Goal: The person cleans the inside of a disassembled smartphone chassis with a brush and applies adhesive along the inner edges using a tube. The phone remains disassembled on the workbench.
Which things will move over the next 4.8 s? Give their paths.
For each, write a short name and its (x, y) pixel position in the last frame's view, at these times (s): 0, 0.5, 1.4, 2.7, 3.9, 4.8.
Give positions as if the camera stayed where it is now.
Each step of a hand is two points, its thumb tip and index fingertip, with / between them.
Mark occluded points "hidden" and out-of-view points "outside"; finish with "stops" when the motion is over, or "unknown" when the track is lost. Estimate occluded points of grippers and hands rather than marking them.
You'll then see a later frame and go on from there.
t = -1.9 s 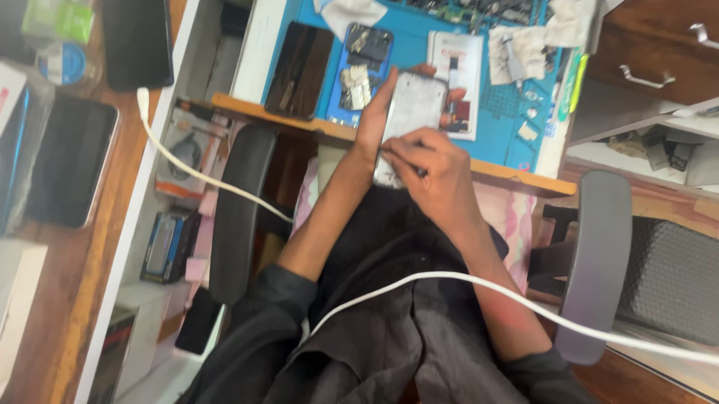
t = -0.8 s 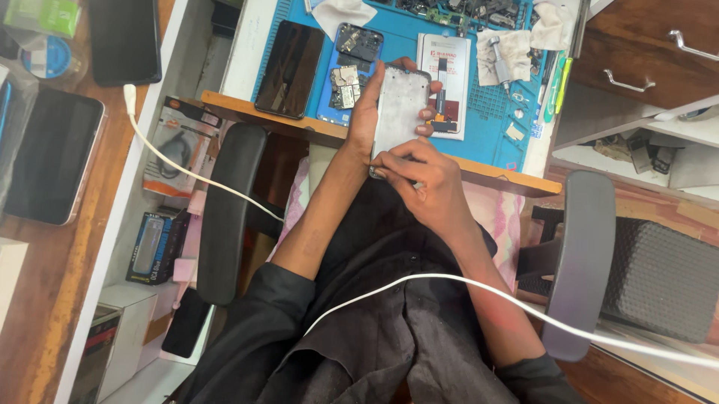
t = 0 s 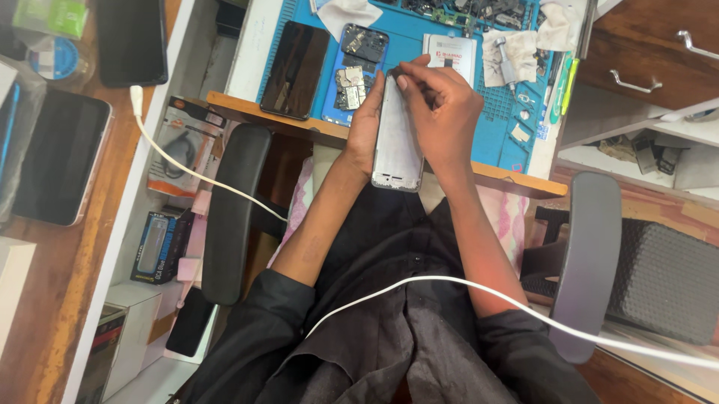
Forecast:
small thin dark cleaning tool: (420, 88) (417, 90) (429, 102) (403, 125) (424, 103) (420, 98)
left hand: (381, 71)/(427, 62) (383, 73)/(415, 73) (383, 68)/(433, 64) (377, 71)/(418, 65) (387, 73)/(434, 60) (384, 82)/(422, 78)
right hand: (403, 78)/(404, 61) (401, 79)/(403, 65) (412, 101)/(418, 83) (386, 115)/(384, 101) (408, 93)/(408, 79) (403, 84)/(404, 70)

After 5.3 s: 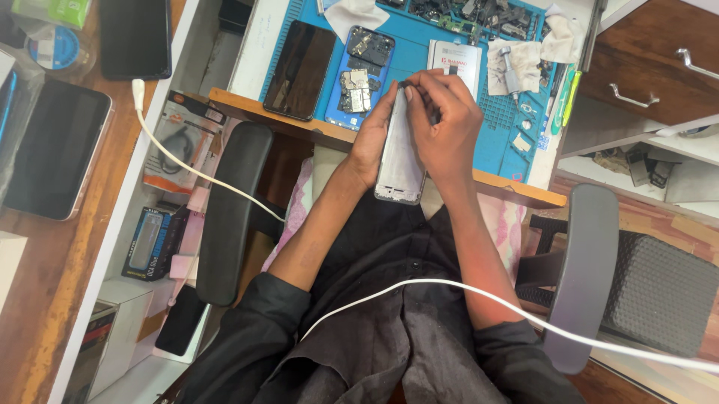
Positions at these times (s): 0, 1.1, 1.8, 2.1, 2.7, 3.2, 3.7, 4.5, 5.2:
small thin dark cleaning tool: (426, 102) (425, 101) (423, 103) (422, 102) (420, 105) (419, 105) (420, 104) (420, 103) (405, 135)
right hand: (410, 90)/(413, 76) (410, 89)/(414, 76) (405, 95)/(408, 80) (407, 91)/(412, 78) (407, 92)/(409, 77) (405, 93)/(410, 76) (406, 93)/(414, 77) (404, 90)/(412, 77) (389, 129)/(392, 116)

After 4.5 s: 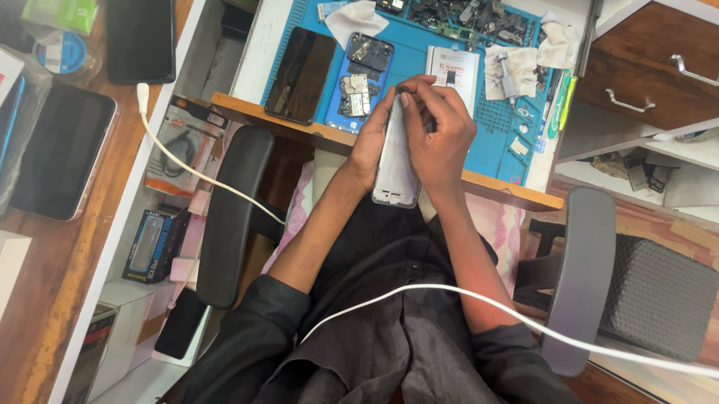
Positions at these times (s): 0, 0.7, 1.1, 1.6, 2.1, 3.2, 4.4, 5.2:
silver smartphone chassis: (400, 147) (403, 147) (399, 140) (433, 144) (436, 123) (438, 132) (437, 138) (433, 142)
small thin dark cleaning tool: (421, 109) (406, 140) (399, 193) hidden hidden (420, 125) (423, 128) (417, 129)
left hand: (392, 87)/(432, 80) (385, 86)/(422, 84) (384, 74)/(419, 74) (390, 100)/(446, 91) (451, 158)/(422, 95) (440, 144)/(418, 96) (437, 153)/(419, 112) (435, 157)/(414, 118)
right hand: (405, 96)/(413, 83) (390, 134)/(393, 122) (382, 192)/(376, 181) (486, 106)/(486, 93) (496, 110)/(498, 103) (402, 115)/(408, 101) (406, 117)/(414, 100) (401, 121)/(407, 104)

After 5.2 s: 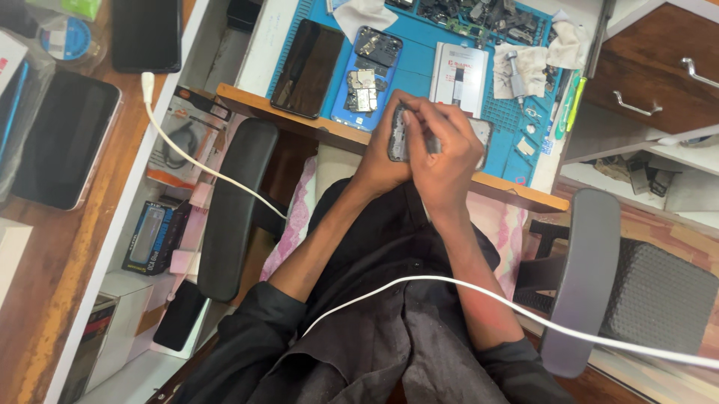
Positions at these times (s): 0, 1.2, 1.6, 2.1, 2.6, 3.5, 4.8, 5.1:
small thin dark cleaning tool: (424, 125) (423, 125) (422, 131) (428, 128) (425, 127) (422, 126) (414, 156) (416, 155)
left hand: (440, 153)/(420, 114) (439, 149)/(416, 112) (436, 147)/(414, 114) (437, 156)/(416, 113) (433, 150)/(417, 111) (436, 148)/(416, 115) (429, 165)/(416, 114) (428, 169)/(417, 117)
right hand: (408, 116)/(414, 99) (405, 116)/(411, 99) (405, 120)/(407, 107) (407, 116)/(413, 100) (404, 116)/(411, 100) (403, 117)/(410, 103) (407, 147)/(396, 134) (397, 152)/(394, 140)

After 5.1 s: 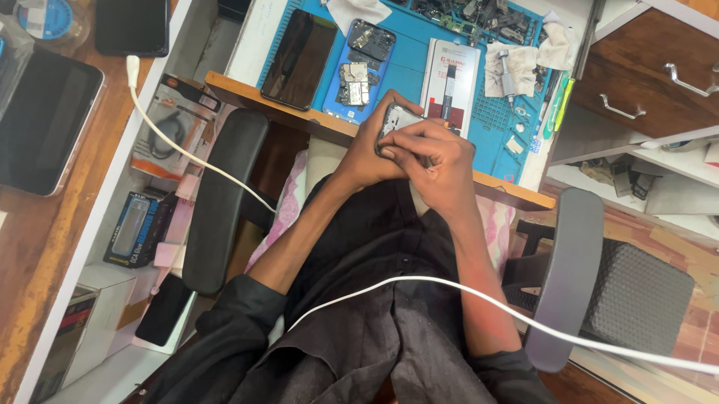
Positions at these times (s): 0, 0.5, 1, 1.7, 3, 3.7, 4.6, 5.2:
silver smartphone chassis: (425, 144) (424, 163) (408, 169) (405, 167) (399, 166) (400, 166) (403, 172) (405, 174)
small thin dark cleaning tool: (409, 154) (433, 132) (436, 128) (429, 127) (407, 169) (411, 166) (432, 133) (432, 132)
left hand: (421, 168)/(411, 115) (421, 185)/(423, 119) (376, 103)/(431, 84) (383, 99)/(437, 85) (399, 97)/(426, 114) (401, 98)/(430, 115) (397, 106)/(437, 110) (396, 110)/(434, 126)
right hand: (390, 150)/(387, 138) (406, 136)/(405, 120) (417, 118)/(422, 93) (411, 117)/(416, 100) (393, 156)/(394, 142) (401, 157)/(394, 143) (415, 124)/(419, 107) (414, 120)/(419, 104)

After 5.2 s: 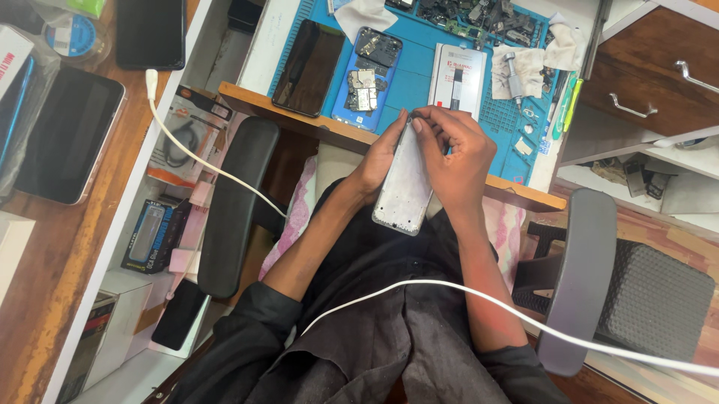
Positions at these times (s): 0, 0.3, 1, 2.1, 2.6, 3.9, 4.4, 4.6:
silver smartphone chassis: (409, 175) (412, 170) (405, 112) (394, 106) (396, 107) (403, 117) (401, 120) (404, 123)
small thin dark cleaning tool: (436, 134) (439, 126) (415, 100) (390, 136) (390, 155) (439, 76) stops
left hand: (400, 112)/(437, 127) (407, 102)/(441, 117) (407, 42)/(447, 57) (384, 35)/(413, 56) (381, 37)/(409, 57) (397, 47)/(452, 55) (400, 53)/(446, 64) (404, 57)/(437, 70)
right hand: (417, 122)/(422, 106) (421, 113)/(428, 97) (399, 92)/(401, 76) (372, 131)/(374, 116) (371, 154)/(368, 140) (421, 61)/(425, 45) (419, 62)/(424, 47) (418, 67)/(423, 50)

